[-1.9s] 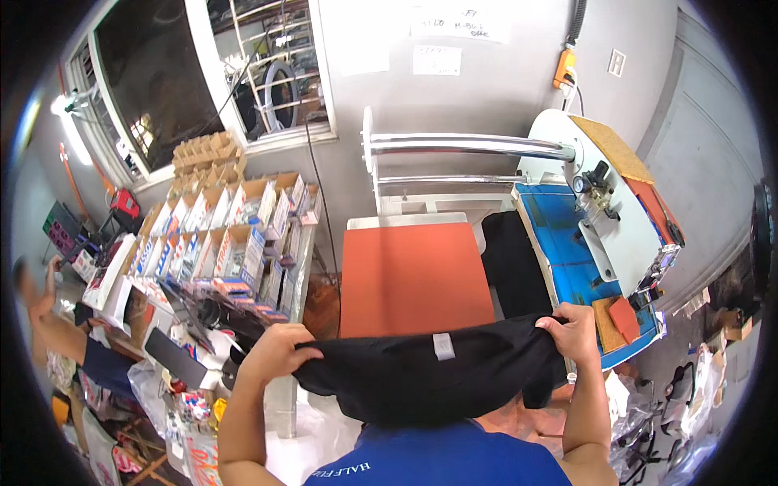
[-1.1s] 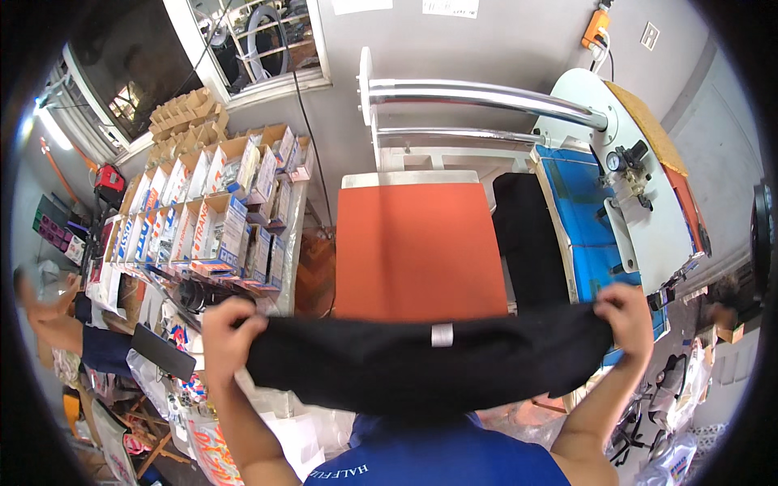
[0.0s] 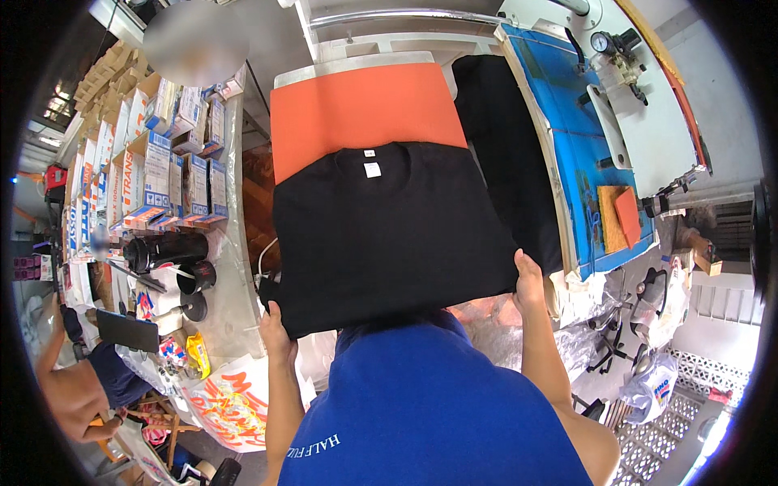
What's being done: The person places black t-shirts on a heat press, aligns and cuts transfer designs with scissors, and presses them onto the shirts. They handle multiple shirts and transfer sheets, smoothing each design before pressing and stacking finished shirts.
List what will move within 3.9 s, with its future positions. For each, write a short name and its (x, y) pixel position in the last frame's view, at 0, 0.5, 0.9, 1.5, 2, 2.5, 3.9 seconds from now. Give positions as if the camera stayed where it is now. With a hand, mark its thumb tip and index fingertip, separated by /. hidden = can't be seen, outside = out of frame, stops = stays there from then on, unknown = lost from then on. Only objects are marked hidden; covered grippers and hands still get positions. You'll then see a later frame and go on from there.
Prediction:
small orange silicone pad: (627, 215) (627, 215) (621, 197) (485, 211) (335, 135) hidden hidden
left hand: (270, 300)/(283, 293) (276, 267)/(275, 251) outside (406, 247)/(410, 219) (316, 137)/(323, 123) (357, 158)/(348, 149) (349, 165)/(344, 159)
right hand: (518, 252)/(504, 254) (592, 221)/(591, 216) (622, 192)/(636, 196) (503, 229)/(514, 217) (393, 168)/(394, 159) (394, 162)/(393, 153) (399, 161)/(402, 156)

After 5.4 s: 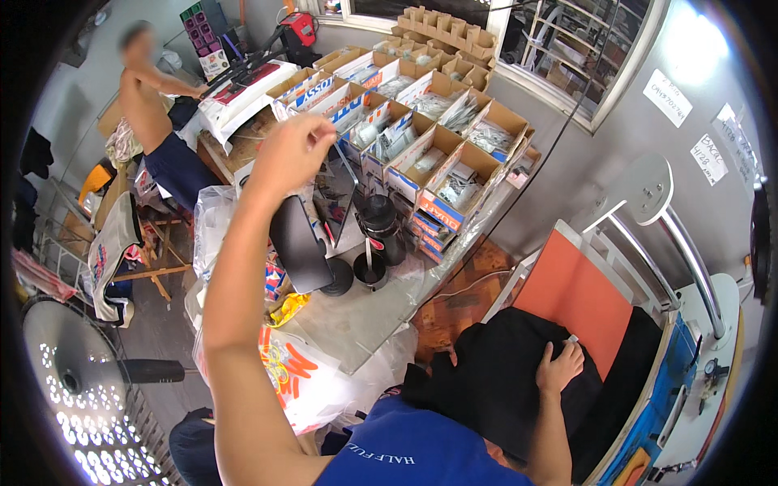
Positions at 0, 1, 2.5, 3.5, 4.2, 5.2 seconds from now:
small neck label transfer: hidden (366, 118) (559, 352) stops
sliding heat press head with blue plate: (678, 395) (678, 395) (678, 395) (678, 395) (678, 395) (654, 405)
left hand: (330, 139)/(329, 133) (361, 107)/(355, 103) (539, 368)/(551, 353) unknown
right hand: (551, 346)/(567, 342) (552, 347)/(566, 342) (545, 375)/(566, 363) (546, 376)/(566, 364) (562, 372)/(574, 366) (643, 447)/(646, 451)

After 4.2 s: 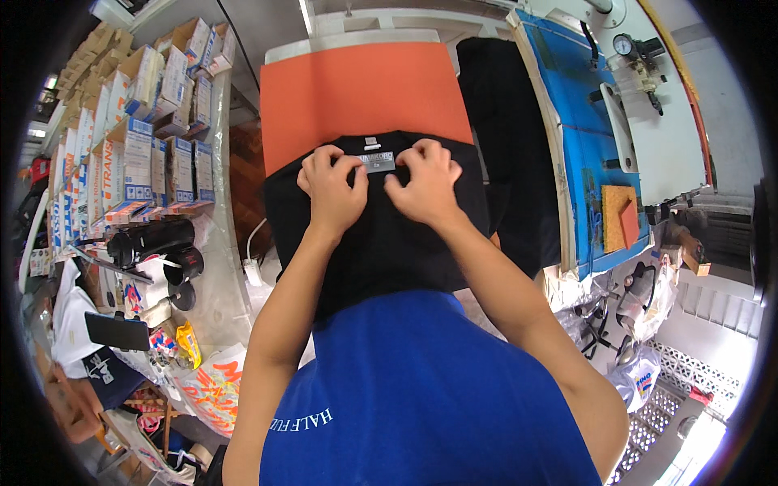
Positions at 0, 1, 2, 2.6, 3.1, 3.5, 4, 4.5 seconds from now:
black Shiba Takoyaki t-shirt: (511, 146) (511, 146) (511, 146) (655, 186) (571, 306) (520, 417) (502, 425) (514, 409)
sliding heat press head with blue plate: (614, 128) (573, 123) (370, 121) stops
left hand: (357, 173)/(354, 162) (331, 332)/(333, 330) (353, 347)/(356, 347) (517, 273)/(522, 270) (569, 347)/(572, 345) (491, 437)/(485, 439) (478, 474)/(476, 481) (486, 482)/(492, 481)
right hand: (398, 180)/(408, 162) (607, 191)/(616, 190) (521, 240)/(541, 223) (659, 264)/(653, 259) (641, 275)/(600, 311) (553, 434)/(540, 424) (572, 398)/(571, 407) (586, 350)/(587, 353)

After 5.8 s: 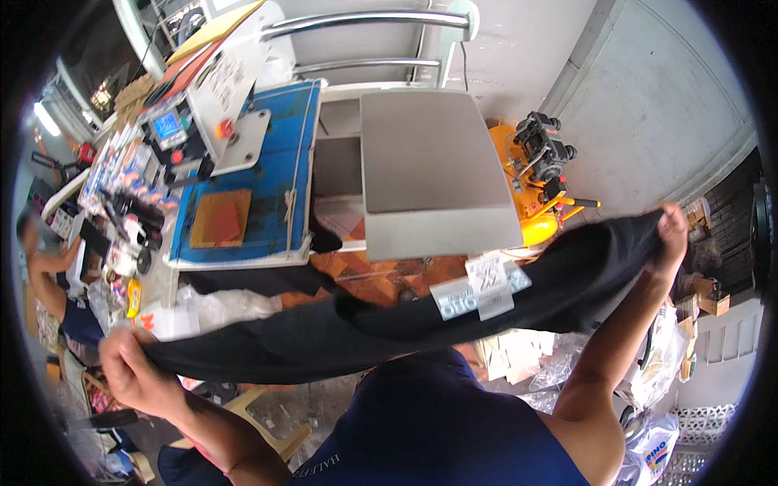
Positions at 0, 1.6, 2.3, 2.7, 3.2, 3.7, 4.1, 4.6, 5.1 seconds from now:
black Shiba Takoyaki t-shirt: (407, 322) (426, 206) (429, 200) (428, 182) (431, 183) (425, 188) (434, 194) (427, 195) (420, 198)
left hand: (123, 327)/(131, 324) (385, 114)/(375, 109) (415, 120)/(420, 112) (416, 191)/(406, 166) (394, 284)/(390, 261) (323, 437)/(320, 438) (349, 393)/(345, 392) (370, 132)/(370, 130) (350, 102)/(344, 107)
right hand: (656, 217)/(653, 209) (462, 119)/(469, 117) (437, 118)/(441, 114) (470, 187)/(481, 167) (479, 253)/(490, 229) (531, 222)/(531, 225) (530, 234)/(533, 237) (508, 145)/(505, 154) (482, 109)/(481, 113)

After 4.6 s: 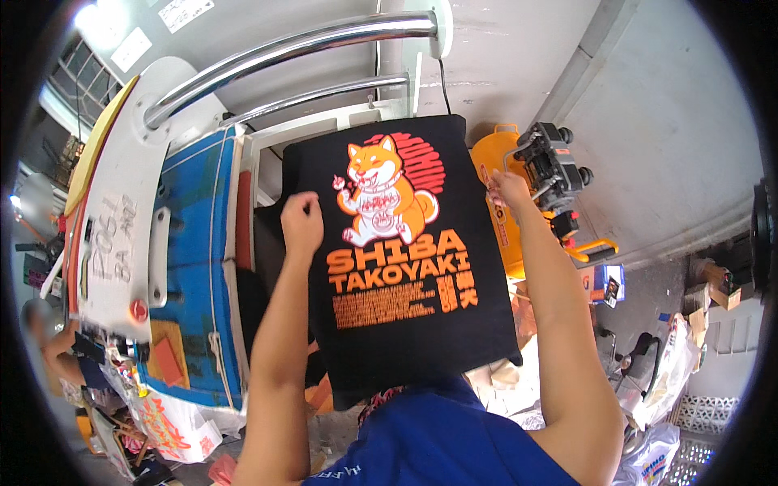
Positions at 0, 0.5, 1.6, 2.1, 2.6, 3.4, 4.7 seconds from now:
black Shiba Takoyaki t-shirt: (395, 261) (391, 252) (389, 279) (392, 281) (396, 264) (389, 253) (367, 281)
left hand: (314, 200)/(314, 196) (295, 146)/(290, 152) (369, 356)/(349, 330) (373, 345)/(356, 317) (383, 245)/(377, 222) (287, 147)/(283, 156) (366, 466)/(365, 465)
right hand: (494, 172)/(491, 183) (458, 124)/(458, 128) (476, 321)/(498, 292) (456, 319)/(475, 286) (462, 279)/(473, 257) (454, 125)/(460, 131) (318, 400)/(315, 398)

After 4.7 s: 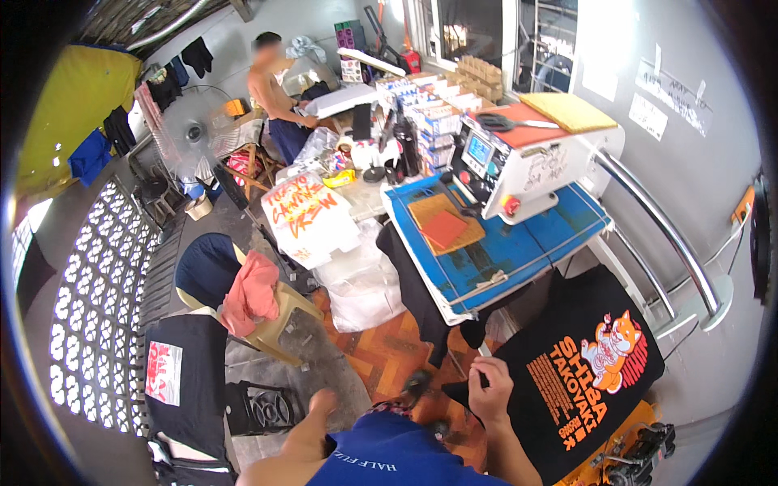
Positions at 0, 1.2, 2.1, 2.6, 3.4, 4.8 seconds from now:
sliding heat press head with blue plate: (511, 194) (519, 191) (524, 217) (588, 282) (628, 361) (620, 370)
left hand: (331, 410)/(329, 408) (308, 407)/(304, 410) (373, 331)/(373, 337) (317, 331)/(315, 335) (485, 218)/(495, 209) (443, 245)/(455, 246)
right hand: (471, 372)/(473, 369) (463, 202)/(476, 191) (469, 229)/(484, 221) (589, 296)/(626, 322) (655, 408)/(661, 442) (634, 452)/(643, 466)

